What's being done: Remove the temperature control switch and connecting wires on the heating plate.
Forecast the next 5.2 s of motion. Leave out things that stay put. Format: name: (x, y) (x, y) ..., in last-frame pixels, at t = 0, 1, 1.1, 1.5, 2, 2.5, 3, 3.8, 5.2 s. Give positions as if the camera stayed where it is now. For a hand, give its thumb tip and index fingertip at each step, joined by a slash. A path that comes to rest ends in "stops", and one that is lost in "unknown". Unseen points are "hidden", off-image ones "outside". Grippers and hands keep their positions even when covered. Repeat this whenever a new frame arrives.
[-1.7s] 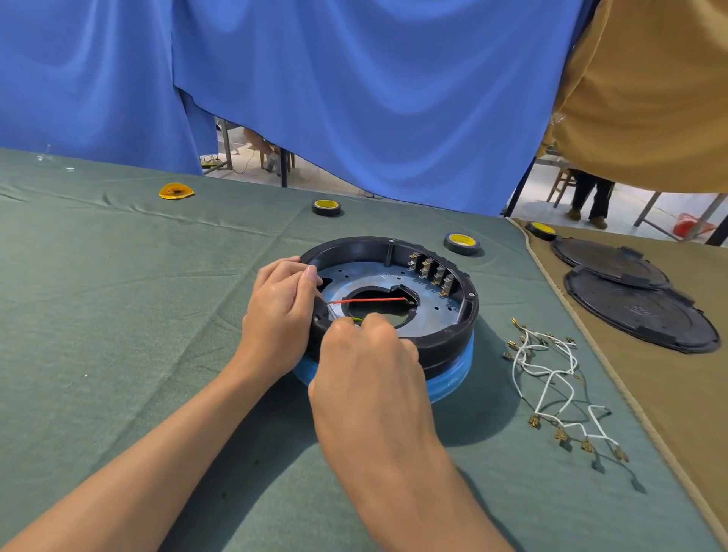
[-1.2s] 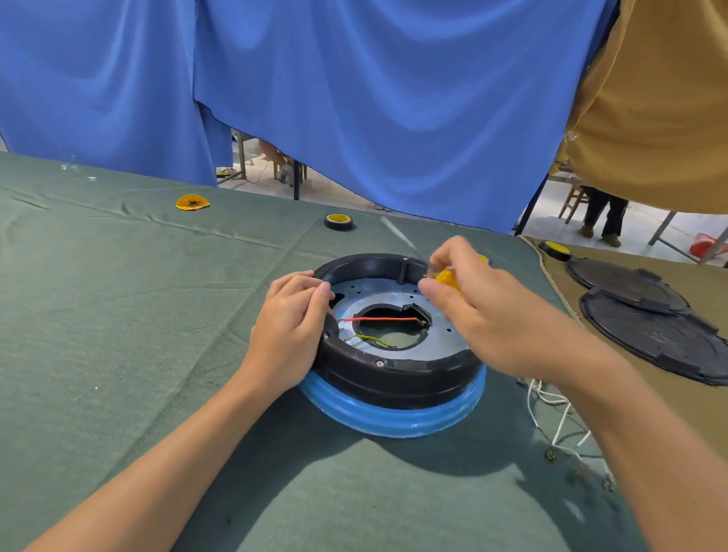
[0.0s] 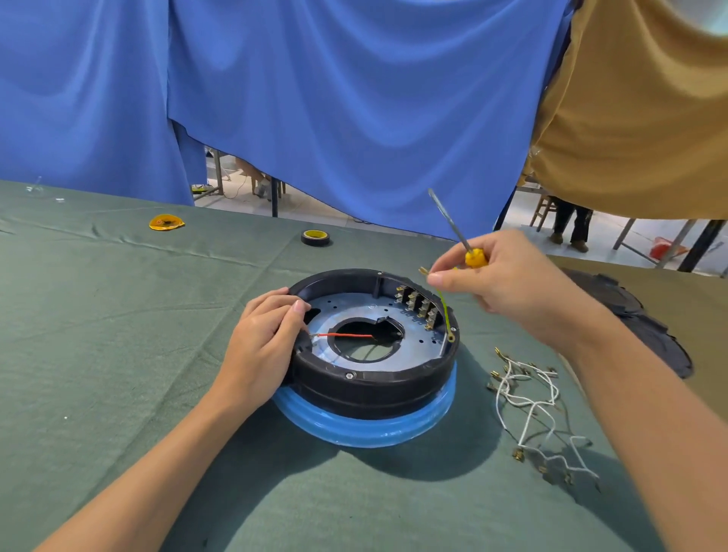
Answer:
round black and blue cooker base: (366, 351) (361, 353) (359, 354) (364, 352) (346, 341) (338, 350) (340, 357) (340, 371) (351, 372)
yellow-handled screwdriver: (472, 254) (364, 339) (350, 340) (386, 324) (434, 316) (429, 312) (425, 333) (452, 331) (462, 358)
yellow-green wire: (444, 305) (505, 412) (511, 421) (511, 421) (511, 421) (511, 421) (511, 421) (511, 421) hidden
red wire: (345, 336) (345, 336) (345, 336) (352, 335) (336, 342) (336, 363) (357, 371) (397, 363) (400, 363)
black power socket: hidden (296, 334) (296, 334) (296, 336) (321, 364) (367, 374) (391, 360) (429, 340) (439, 334)
red and black switch: (402, 295) hidden hidden hidden (344, 279) (303, 286) (282, 302) (247, 352) (254, 352)
left hand: (297, 303)/(315, 336) (296, 325)/(303, 342) (291, 324)/(300, 341) (292, 319)/(301, 341) (289, 313)/(289, 322) (326, 359)/(298, 359) (370, 373)/(302, 398) (395, 368)/(347, 394) (397, 385)/(391, 340)
right hand: (425, 278)/(431, 281) (359, 331)/(364, 348) (343, 329)/(348, 344) (382, 322)/(382, 335) (431, 312)/(430, 307) (423, 321)/(429, 311) (419, 337)/(424, 324) (452, 330)/(451, 324) (467, 350)/(495, 381)

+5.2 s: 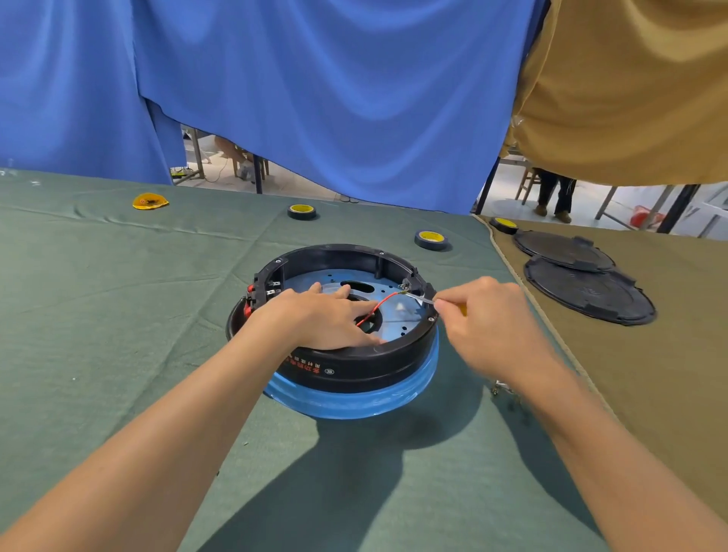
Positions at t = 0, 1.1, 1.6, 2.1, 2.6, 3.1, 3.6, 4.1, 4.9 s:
yellow-handled screwdriver: (441, 305) (432, 303) (444, 302) (433, 302) (440, 303) (482, 307) (482, 316) (501, 298) (552, 300)
red wire: (381, 303) (381, 303) (381, 303) (381, 303) (381, 303) (382, 316) (382, 316) (442, 249) (592, 366)
left hand: (384, 336)/(377, 298) (384, 338)/(377, 298) (386, 338)/(376, 298) (385, 338)/(376, 298) (384, 337)/(377, 298) (360, 324)/(350, 327) (345, 321)/(340, 321) (393, 262)/(380, 261) (484, 311)/(455, 286)
right hand: (446, 299)/(470, 322) (437, 303)/(452, 333) (448, 295)/(464, 318) (442, 302)/(457, 332) (447, 296)/(461, 325) (476, 297)/(469, 286) (481, 312)/(474, 302) (476, 284)/(486, 293) (519, 303)/(526, 316)

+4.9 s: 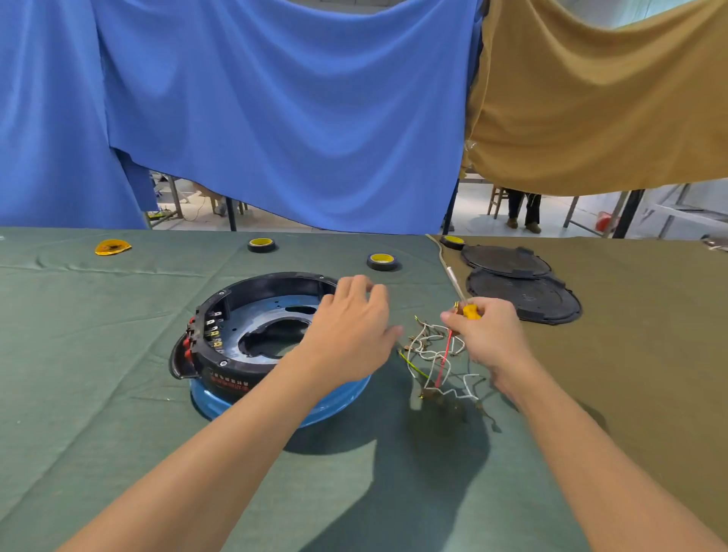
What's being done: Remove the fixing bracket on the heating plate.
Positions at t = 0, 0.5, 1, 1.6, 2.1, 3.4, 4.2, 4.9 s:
round black and blue cooker base: (273, 347) (265, 345) stops
yellow-handled screwdriver: (468, 307) (431, 313) (370, 317) (359, 317) (376, 370) (345, 377) (347, 374) (361, 385)
red wire: (444, 359) (393, 371) stops
black power socket: (358, 310) (358, 310) (338, 331) (330, 336) (315, 335) (311, 339) (315, 333) (317, 339)
red and black switch: (191, 354) (191, 354) (197, 313) (206, 302) (214, 297) stops
left hand: (403, 323)/(380, 303) (362, 322)/(334, 339) (317, 352)/(283, 359) (324, 335)/(308, 339) (330, 359)/(317, 330) (325, 362)/(312, 340) (327, 342)/(320, 335) (318, 333)/(323, 333)
right hand: (441, 313)/(447, 324) (415, 306)/(429, 333) (346, 310)/(363, 329) (335, 309)/(343, 328) (362, 370)/(349, 371) (337, 379)/(348, 379) (335, 368)/(342, 380) (350, 376)/(360, 396)

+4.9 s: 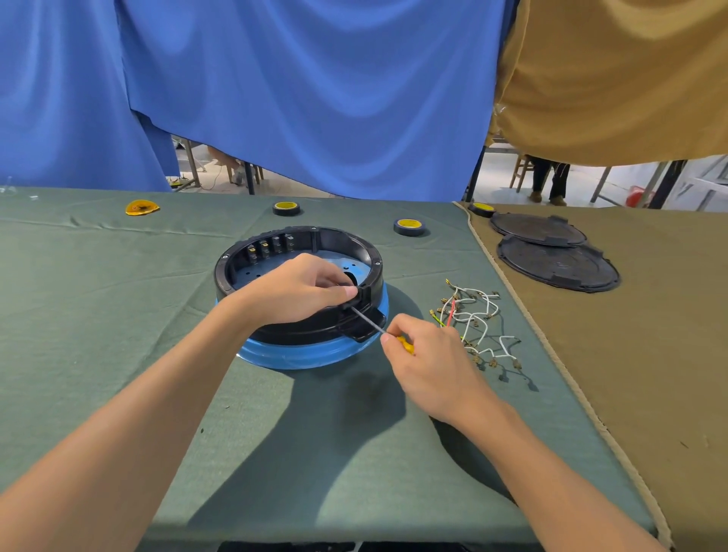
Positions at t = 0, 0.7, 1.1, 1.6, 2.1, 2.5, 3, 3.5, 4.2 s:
yellow-handled screwdriver: (399, 340) (383, 336) (382, 320) (401, 306) (454, 278) (479, 300) (471, 296) (380, 286) (392, 272)
black power socket: (353, 296) (347, 288) (353, 286) (356, 274) (406, 285) (449, 315) stops
red and black switch: (253, 253) (253, 253) (253, 253) (253, 253) (253, 253) (253, 253) (253, 253) (246, 253) (239, 260)
left hand: (355, 289)/(358, 291) (360, 296)/(358, 285) (359, 300)/(357, 291) (365, 287)/(346, 286) (418, 294)/(404, 278) (380, 289)/(381, 265) (380, 292)/(374, 273) (319, 276)/(307, 299) (312, 278)/(290, 310)
right hand: (388, 331)/(398, 351) (371, 327)/(381, 342) (374, 318)/(380, 340) (396, 296)/(394, 322) (414, 272)/(420, 280) (452, 307)/(458, 309) (449, 300)/(450, 304) (354, 287)/(375, 306) (353, 276)/(374, 279)

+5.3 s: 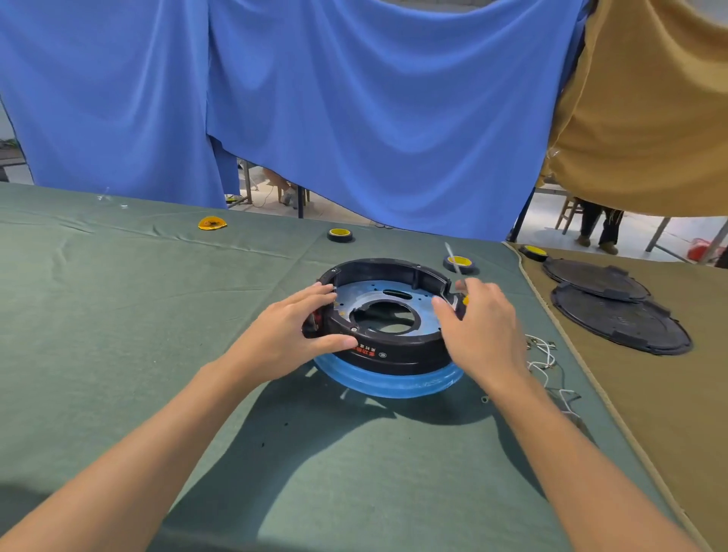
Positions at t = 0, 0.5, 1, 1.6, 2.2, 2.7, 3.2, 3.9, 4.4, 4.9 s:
round black and blue cooker base: (387, 326) (382, 324) (377, 324) (380, 325) (387, 324) (388, 322) (398, 318) (395, 308) (392, 307) (386, 306)
yellow-handled screwdriver: (464, 291) (395, 307) (390, 312) (376, 310) (383, 313) (381, 301) (431, 306) (401, 348) (400, 346) (386, 333)
red and black switch: hidden (320, 319) (320, 319) (320, 319) (320, 319) (320, 319) (346, 325) (358, 322) stops
left hand: (352, 340)/(337, 291) (344, 324)/(333, 280) (344, 333)/(345, 296) (346, 333)/(348, 305) (359, 336)/(327, 282) (363, 332)/(340, 285) (366, 341)/(335, 286) (374, 344)/(362, 295) (381, 343)/(373, 299) (377, 340)/(370, 297)
right hand: (438, 294)/(452, 290) (380, 302)/(372, 304) (377, 307)/(362, 307) (378, 303)/(372, 311) (393, 307)/(383, 317) (393, 297)/(390, 304) (441, 318)/(439, 323) (406, 351)/(411, 361) (409, 353)/(409, 359) (413, 337)/(417, 342)

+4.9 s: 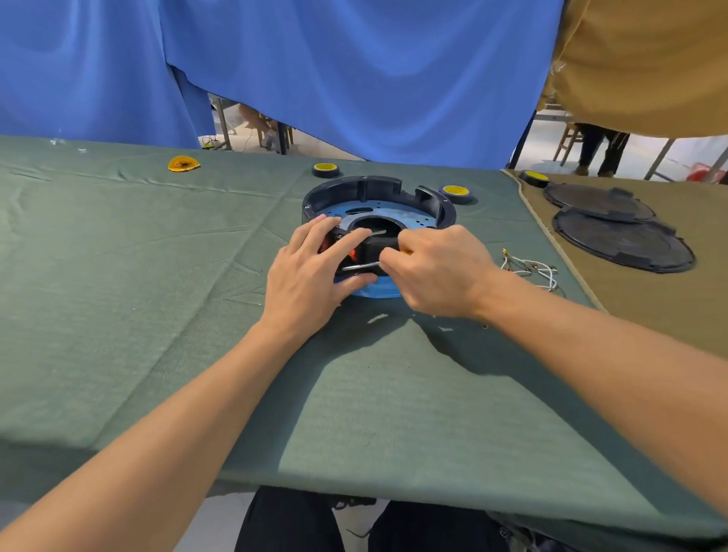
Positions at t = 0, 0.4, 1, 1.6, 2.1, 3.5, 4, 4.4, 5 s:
yellow-handled screwdriver: (380, 264) (393, 264) (396, 244) (388, 270) (394, 259) (366, 251) (405, 240) (540, 273) (527, 310)
red and black switch: (354, 255) (354, 255) (354, 255) (354, 255) (354, 255) (353, 256) (391, 243) (440, 280) (504, 329)
left hand: (371, 273)/(360, 227) (371, 273)/(349, 226) (369, 274)/(346, 230) (368, 272)/(347, 227) (369, 270)/(346, 227) (355, 281)/(336, 230) (370, 281)/(339, 229) (374, 274)/(340, 230) (372, 272)/(345, 229)
right hand: (408, 267)/(413, 271) (400, 266)/(403, 275) (399, 239)/(407, 245) (409, 290)/(408, 285) (400, 252)/(403, 265) (335, 258)/(344, 244) (373, 247)/(376, 237) (513, 274)/(525, 265) (510, 321)/(506, 323)

